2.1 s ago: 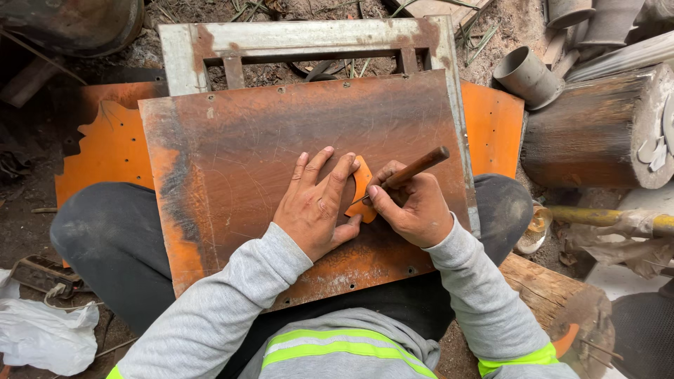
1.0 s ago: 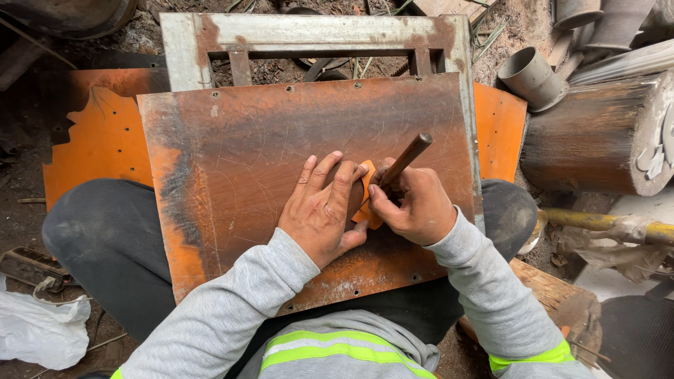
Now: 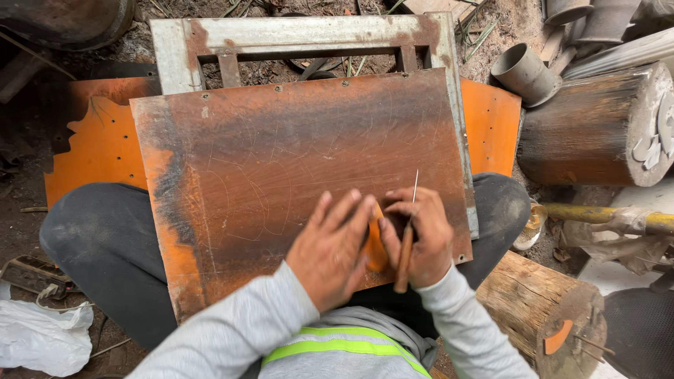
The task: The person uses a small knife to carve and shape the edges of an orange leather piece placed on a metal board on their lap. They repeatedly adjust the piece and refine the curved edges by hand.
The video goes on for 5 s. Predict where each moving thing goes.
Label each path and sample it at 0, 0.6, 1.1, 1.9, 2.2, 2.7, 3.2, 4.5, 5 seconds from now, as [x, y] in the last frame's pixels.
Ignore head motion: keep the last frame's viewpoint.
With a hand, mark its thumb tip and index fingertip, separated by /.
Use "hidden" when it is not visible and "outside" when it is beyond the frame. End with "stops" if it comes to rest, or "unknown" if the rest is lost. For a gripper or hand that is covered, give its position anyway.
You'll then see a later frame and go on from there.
wooden-handled scribing tool: [408, 237] [430, 224] [450, 180] [446, 193] [440, 191] [408, 209] [399, 202] stops
small curved orange piece: [376, 238] [418, 203] [442, 166] [441, 180] [434, 179] [394, 171] [381, 165] stops
rusty rectangular metal sheet: [303, 194] [295, 197] [291, 192] [291, 200] [280, 200] [298, 184] stops
left hand: [363, 258]/[366, 198] [184, 247]/[147, 231] [177, 221]/[137, 198] [168, 219]/[143, 201] [188, 204]/[170, 185] [282, 165]/[281, 146] [356, 159]/[365, 142] [353, 157]/[362, 145] [349, 156]/[360, 147]
right hand: [385, 217]/[395, 206] [422, 211]/[431, 180] [441, 173]/[454, 144] [436, 184]/[449, 156] [432, 184]/[444, 156] [403, 189]/[401, 174] [390, 202]/[388, 177] [383, 200]/[386, 174] [381, 204]/[384, 178]

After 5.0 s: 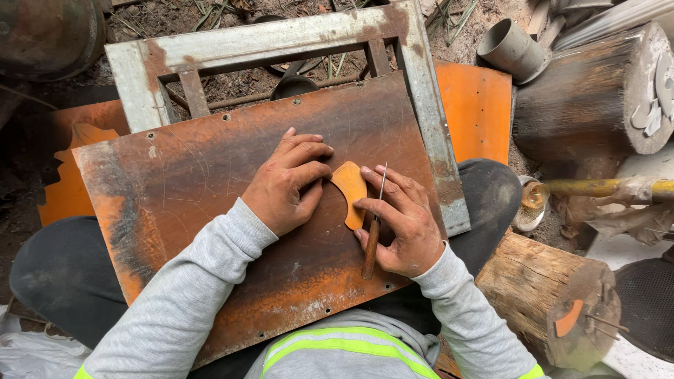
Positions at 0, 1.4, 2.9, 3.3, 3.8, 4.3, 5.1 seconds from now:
wooden-handled scribing tool: [375, 226] [375, 227] [375, 229] [375, 229] [375, 227] [415, 158] [403, 159]
left hand: [319, 183]/[329, 173] [314, 182]/[328, 176] [336, 223]/[350, 197] [332, 221]/[349, 196] [346, 224]/[350, 196] [344, 223]/[344, 195] [349, 228]/[346, 197]
right hand: [358, 233]/[357, 206] [359, 232]/[357, 207] [360, 234]/[360, 206] [360, 234]/[360, 208] [359, 233]/[360, 204] [375, 156]/[373, 152] [365, 157]/[361, 154]

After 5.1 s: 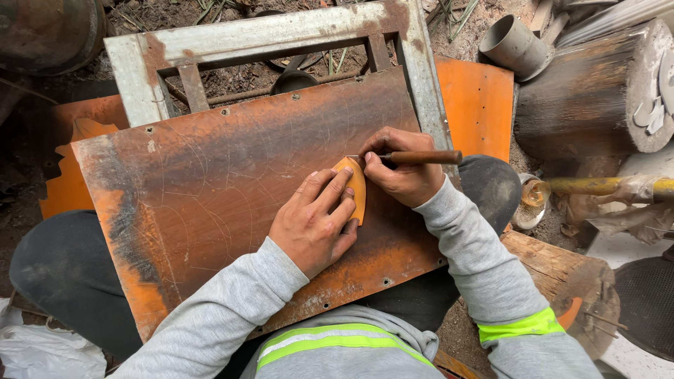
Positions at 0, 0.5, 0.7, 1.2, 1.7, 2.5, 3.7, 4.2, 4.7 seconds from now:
wooden-handled scribing tool: [409, 158] [409, 220] [403, 251] [397, 284] [391, 279] [405, 275] [355, 118] [357, 118] [370, 121]
small curved orange piece: [356, 188] [356, 191] [356, 190] [357, 190] [357, 191] [358, 188] [340, 174] stops
left hand: [353, 228]/[350, 196] [352, 226]/[350, 198] [352, 226]/[350, 198] [354, 223]/[350, 195] [351, 212]/[349, 197] [352, 212]/[351, 194] [348, 220]/[346, 205] stops
right hand: [369, 156]/[365, 153] [378, 193]/[380, 190] [379, 220]/[379, 214] [376, 252]/[376, 246] [366, 250]/[363, 243] [379, 247]/[379, 242] [330, 151]/[330, 153] [330, 153]/[330, 154] [341, 144]/[345, 146]

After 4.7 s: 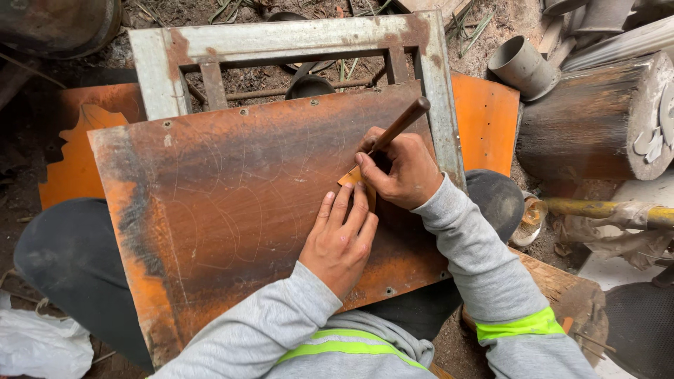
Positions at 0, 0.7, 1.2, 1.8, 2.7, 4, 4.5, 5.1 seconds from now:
wooden-handled scribing tool: [392, 132] [444, 135] [417, 195] [391, 181] [389, 234] [437, 193] [414, 179] [447, 195]
small curved orange piece: [361, 184] [367, 197] [371, 202] [364, 197] [366, 188] [422, 166] [401, 154] [432, 165]
left hand: [363, 229]/[364, 211] [366, 232]/[364, 205] [370, 234]/[351, 179] [369, 238]/[347, 181] [368, 241]/[345, 180] [178, 217]/[126, 197] [99, 161]/[72, 149] [84, 170]/[67, 152]
right hand: [362, 153]/[365, 154] [398, 153]/[401, 153] [384, 211]/[384, 211] [368, 209]/[370, 203] [364, 213]/[362, 203] [421, 177]/[442, 155] [402, 167]/[422, 139] [433, 174]/[439, 158]

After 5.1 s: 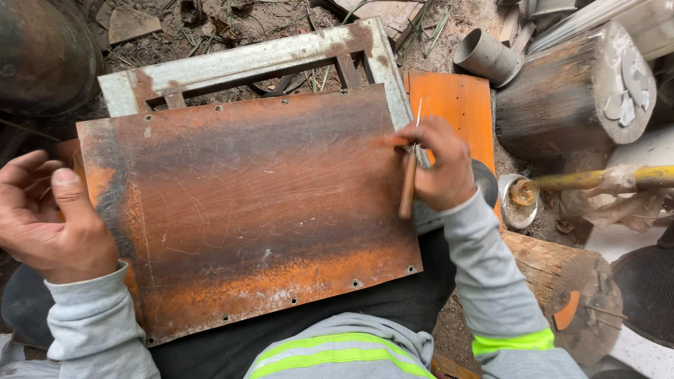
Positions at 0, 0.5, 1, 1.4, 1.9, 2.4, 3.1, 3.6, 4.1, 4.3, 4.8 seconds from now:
wooden-handled scribing tool: [411, 168] [394, 224] [380, 225] [378, 222] stops
small curved orange piece: [392, 142] [378, 192] [369, 191] stops
left hand: [68, 177]/[52, 162] [320, 174]/[336, 156] [330, 175]/[351, 161] [331, 175]/[352, 159] [329, 176]/[351, 159] [330, 173]/[349, 156] [330, 175]/[349, 164] [322, 168]/[349, 150] [334, 177]/[354, 165] [329, 176]/[356, 158] [350, 207]/[362, 176]
right hand: [394, 151]/[396, 135] [372, 225]/[382, 193] [357, 221]/[368, 196] [356, 218]/[367, 193] [356, 219]/[366, 194] stops

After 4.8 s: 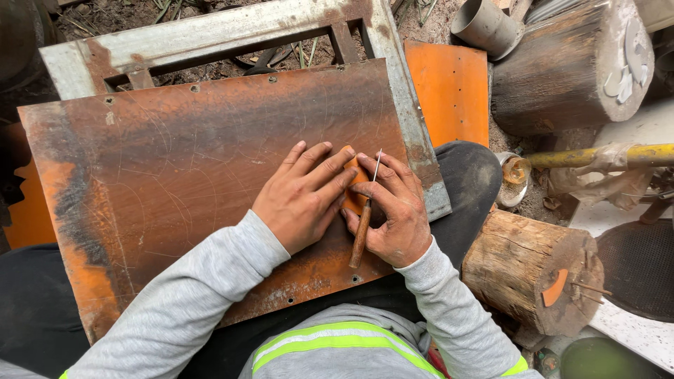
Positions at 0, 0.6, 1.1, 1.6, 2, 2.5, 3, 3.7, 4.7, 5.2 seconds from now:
wooden-handled scribing tool: [366, 214] [366, 213] [364, 213] [365, 215] [424, 167] [411, 166] [407, 169] [403, 251] [388, 259] [399, 261]
right hand: [347, 213]/[354, 187] [348, 212]/[352, 187] [348, 212]/[354, 186] [352, 211]/[354, 184] [393, 150]/[387, 142] [376, 148]/[369, 145] [376, 152]/[366, 151] [384, 219]/[379, 212] [363, 236]/[355, 227] [373, 236]/[370, 230]

